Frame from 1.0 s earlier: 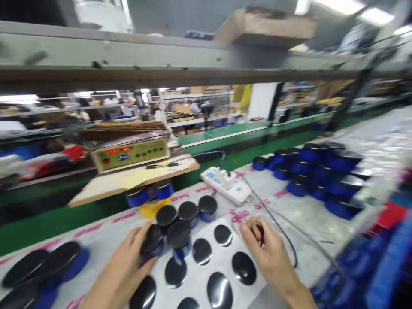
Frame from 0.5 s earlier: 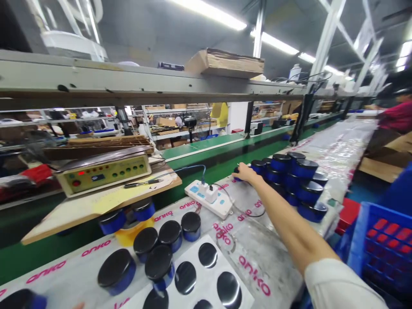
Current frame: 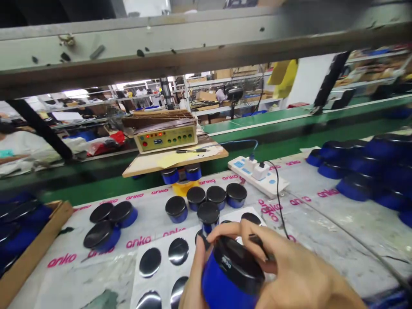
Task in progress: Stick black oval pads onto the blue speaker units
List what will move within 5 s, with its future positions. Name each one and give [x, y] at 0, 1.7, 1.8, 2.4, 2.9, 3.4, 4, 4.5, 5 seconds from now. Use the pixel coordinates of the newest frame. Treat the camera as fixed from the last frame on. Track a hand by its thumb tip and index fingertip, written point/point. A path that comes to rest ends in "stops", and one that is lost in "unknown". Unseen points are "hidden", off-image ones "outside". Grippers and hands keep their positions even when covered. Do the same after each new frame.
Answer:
blue speaker unit with black top: [196, 197] [196, 197] [196, 197] [196, 197] [196, 197] [191, 199] [163, 213] [132, 233] [119, 239]
blue speaker unit with black top: [209, 216] [209, 216] [209, 216] [209, 216] [210, 219] [205, 230] [205, 230] [205, 230] [216, 226]
blue speaker unit with black top: [232, 275] [221, 277] [220, 276] [167, 243] [187, 238] stops
black cable with plug: hidden [292, 233] [291, 233] [290, 216] [293, 221] [275, 209] [241, 195] [253, 202] [263, 203]

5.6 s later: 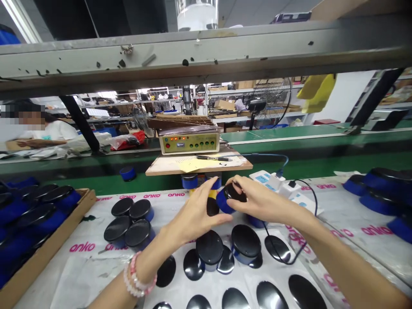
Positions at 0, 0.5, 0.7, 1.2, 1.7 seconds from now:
blue speaker unit with black top: [230, 197] [216, 209] [173, 205] [159, 215] [159, 215]
blue speaker unit with black top: [256, 220] [256, 220] [256, 220] [256, 220] [259, 212]
blue speaker unit with black top: [246, 244] [246, 244] [246, 244] [242, 231] [237, 212]
blue speaker unit with black top: [209, 249] [209, 249] [209, 249] [217, 251] [223, 233]
black cable with plug: [305, 242] [294, 239] [294, 235] [323, 246] [339, 268]
left hand: [227, 216]/[219, 181] [224, 220]/[217, 179] [180, 211]/[175, 191] [224, 268]/[225, 228] [225, 249]/[220, 207]
right hand: [229, 201]/[234, 198] [221, 200]/[231, 192] [269, 182]/[283, 184] [242, 237]/[246, 229] [259, 207]/[266, 207]

